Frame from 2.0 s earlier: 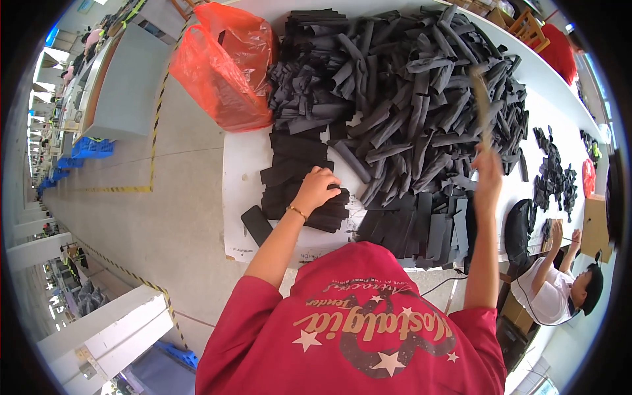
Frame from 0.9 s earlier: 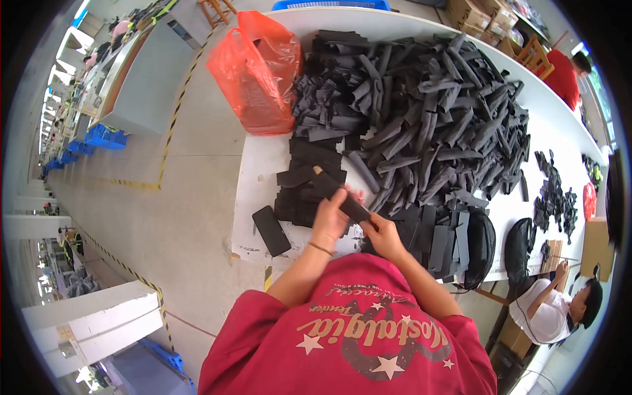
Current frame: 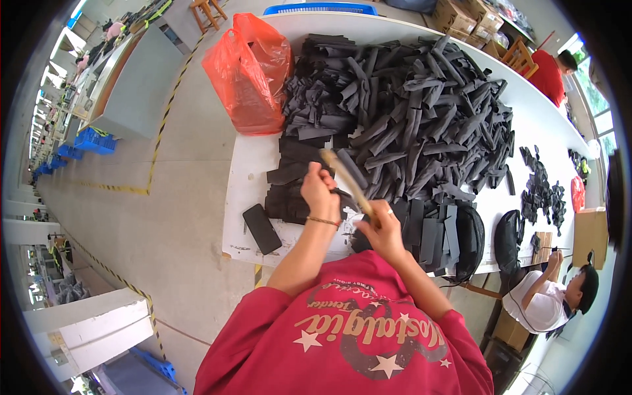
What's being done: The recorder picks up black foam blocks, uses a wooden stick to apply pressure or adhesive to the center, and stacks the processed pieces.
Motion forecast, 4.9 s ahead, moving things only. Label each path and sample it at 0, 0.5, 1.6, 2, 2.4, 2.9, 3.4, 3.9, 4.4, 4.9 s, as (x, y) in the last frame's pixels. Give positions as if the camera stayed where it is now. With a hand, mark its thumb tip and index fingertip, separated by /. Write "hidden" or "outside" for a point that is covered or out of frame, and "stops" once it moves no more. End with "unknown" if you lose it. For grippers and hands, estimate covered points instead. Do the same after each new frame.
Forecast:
flat wooden stick: (348, 182) (427, 145) (386, 202) (367, 194) (347, 187) (336, 222) (382, 231) (389, 270) (392, 179) (547, 144)
black fabric sleeve: (343, 197) (400, 205) hidden hidden hidden hidden hidden hidden hidden hidden
black fabric sleeve: hidden hidden (335, 194) (339, 190) (347, 188) (318, 194) (358, 201) (340, 208) (418, 181) (489, 155)
left hand: (313, 161)/(317, 170) (397, 212)/(395, 225) (340, 198)/(336, 195) (341, 189)/(341, 186) (335, 171)/(323, 156) (313, 173)/(318, 176) (331, 180)/(348, 184) (311, 178)/(319, 187) (330, 191)/(340, 197) (375, 222)/(371, 228)
right hand: (361, 223)/(371, 207) (415, 185)/(416, 192) (414, 213)/(414, 209) unknown

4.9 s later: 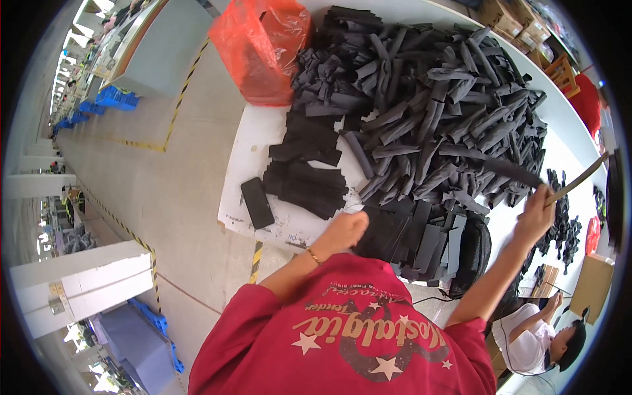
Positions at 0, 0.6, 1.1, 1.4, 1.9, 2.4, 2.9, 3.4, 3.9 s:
flat wooden stick: (578, 179) (379, 189) (358, 193) (335, 185) (349, 224) (379, 197) (502, 177) (420, 158) (530, 155)
black fabric sleeve: hidden (329, 169) (350, 190) (334, 187) (317, 185) (358, 205) (377, 210) (395, 215) (452, 199)
left hand: (370, 219)/(365, 224) (330, 171)/(329, 169) (345, 184)/(337, 166) (328, 177)/(335, 172) (311, 163)/(318, 168) (328, 164)/(338, 170) (401, 234)/(392, 242) (397, 220)/(393, 231) (426, 229)/(420, 241)
right hand: (535, 185)/(533, 182) (414, 209)/(412, 201) (373, 205)/(370, 195) (355, 211)/(354, 210) (364, 248)/(367, 249) (371, 227)/(376, 222) (452, 195)/(448, 199) (403, 203)/(404, 207) (496, 167)/(492, 171)

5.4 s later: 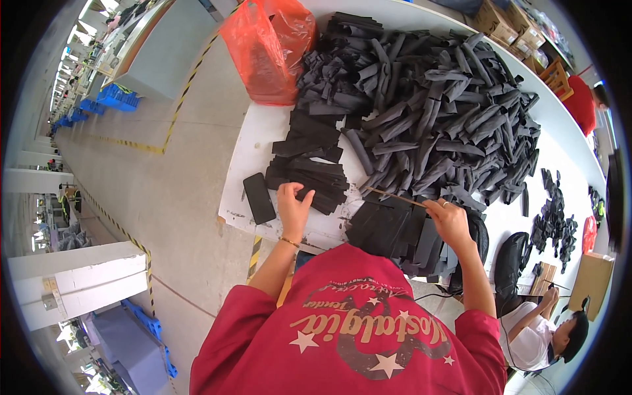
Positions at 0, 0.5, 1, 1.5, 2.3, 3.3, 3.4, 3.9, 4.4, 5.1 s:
flat wooden stick: (397, 197) (368, 205) (352, 195) (339, 185) (362, 241) (523, 147) (496, 128) (369, 176) (373, 183) (355, 185)
black fabric sleeve: (314, 199) (308, 199) (314, 202) (340, 186) (318, 197) (488, 164) hidden hidden hidden hidden
black fabric sleeve: hidden hidden hidden hidden hidden hidden (328, 173) (331, 169) (338, 173) (349, 180)
left hand: (312, 192)/(299, 189) (293, 191)/(287, 191) (312, 200)/(308, 194) (328, 181)/(321, 169) (284, 152)/(295, 157) (354, 187)/(353, 185) (339, 168)/(337, 167) (328, 167)/(326, 166) unknown
right hand: (430, 211)/(428, 204) (404, 215)/(402, 207) (398, 199)/(394, 192) (365, 212)/(365, 214) (386, 264)/(388, 266) (509, 159)/(506, 164) (494, 165)/(496, 168) (411, 196)/(413, 193) (408, 199)/(409, 195) (371, 204)/(370, 198)

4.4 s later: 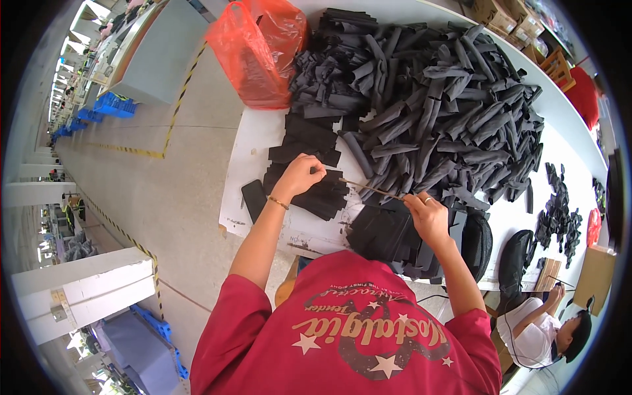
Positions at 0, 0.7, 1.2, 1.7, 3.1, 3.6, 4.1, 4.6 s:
flat wooden stick: (372, 189) (354, 191) (348, 213) (357, 230) (565, 147) (399, 154) (367, 162) (337, 178)
black fabric sleeve: (336, 178) (347, 186) (323, 189) (334, 188) (505, 167) hidden hidden hidden
black fabric sleeve: hidden hidden hidden hidden hidden (316, 130) (330, 138) (339, 183)
right hand: (409, 204)/(410, 200) (371, 210)/(370, 204) (357, 225)/(356, 224) (377, 257)/(377, 254) (531, 159)/(523, 160) (426, 187)/(429, 183) (397, 183)/(398, 177) (366, 207)/(363, 197)

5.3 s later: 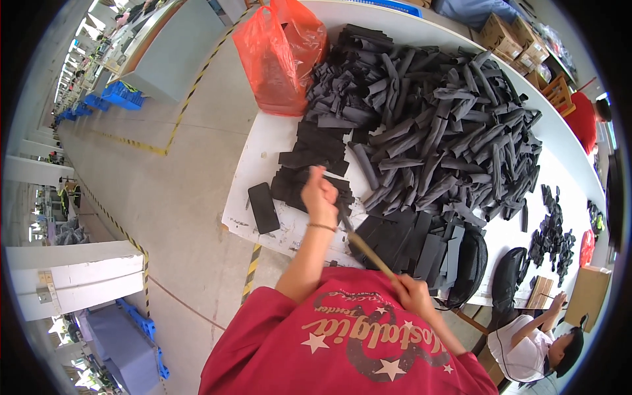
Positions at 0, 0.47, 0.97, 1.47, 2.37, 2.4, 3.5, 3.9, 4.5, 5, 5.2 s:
flat wooden stick: (370, 254) (413, 213) (375, 216) (371, 211) (375, 207) (373, 204) (481, 171) (509, 161) (431, 137) (416, 178) (419, 208)
black fabric sleeve: (341, 210) (350, 227) (358, 242) (367, 231) (366, 226) (366, 225) (524, 200) hidden hidden hidden hidden
black fabric sleeve: hidden hidden hidden hidden hidden hidden (352, 139) (354, 142) (401, 187) (376, 193) (371, 190)
left hand: (315, 166)/(326, 168) (346, 193)/(350, 200) (353, 243)/(350, 231) (361, 222)/(359, 217) (356, 217)/(352, 212) (356, 218)/(352, 213) (355, 141)/(350, 140) (358, 150)/(352, 149) (375, 190)/(371, 182) (377, 195)/(374, 191) (369, 191)/(367, 187)
right hand: (394, 282)/(396, 281) (416, 251)/(419, 252) (384, 243)/(386, 243) (377, 241)/(380, 235) (377, 228)/(380, 226) (378, 228)/(381, 227) (547, 194)/(547, 196) (498, 193)/(499, 192) (421, 187)/(427, 177) (441, 219)/(441, 211) (453, 233)/(454, 227)

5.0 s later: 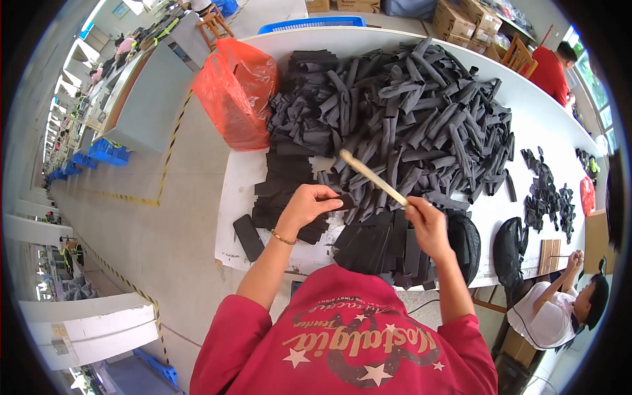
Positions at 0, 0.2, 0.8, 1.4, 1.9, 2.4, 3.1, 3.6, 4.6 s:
flat wooden stick: (373, 178) (382, 205) (376, 222) (358, 239) (368, 256) (352, 278) (358, 222) (355, 229) (359, 233)
black fabric sleeve: (340, 201) (335, 199) (372, 219) (343, 211) (330, 200) (233, 179) (328, 192) (334, 199) (341, 204)
left hand: (340, 202)/(338, 200) (332, 201)/(331, 198) (364, 223)/(359, 203) (337, 193)/(345, 196) (333, 190)/(342, 196) (242, 169)/(254, 176) (316, 175)/(332, 183) (353, 228)/(361, 225) (344, 194)/(357, 195)
right hand: (407, 210)/(406, 203) (423, 221)/(422, 214) (378, 233)/(377, 226) (362, 246)/(360, 245) (382, 276)/(384, 278) (383, 291)/(383, 292) (380, 252)/(378, 251) (364, 241)/(361, 245) (361, 236)/(358, 244)

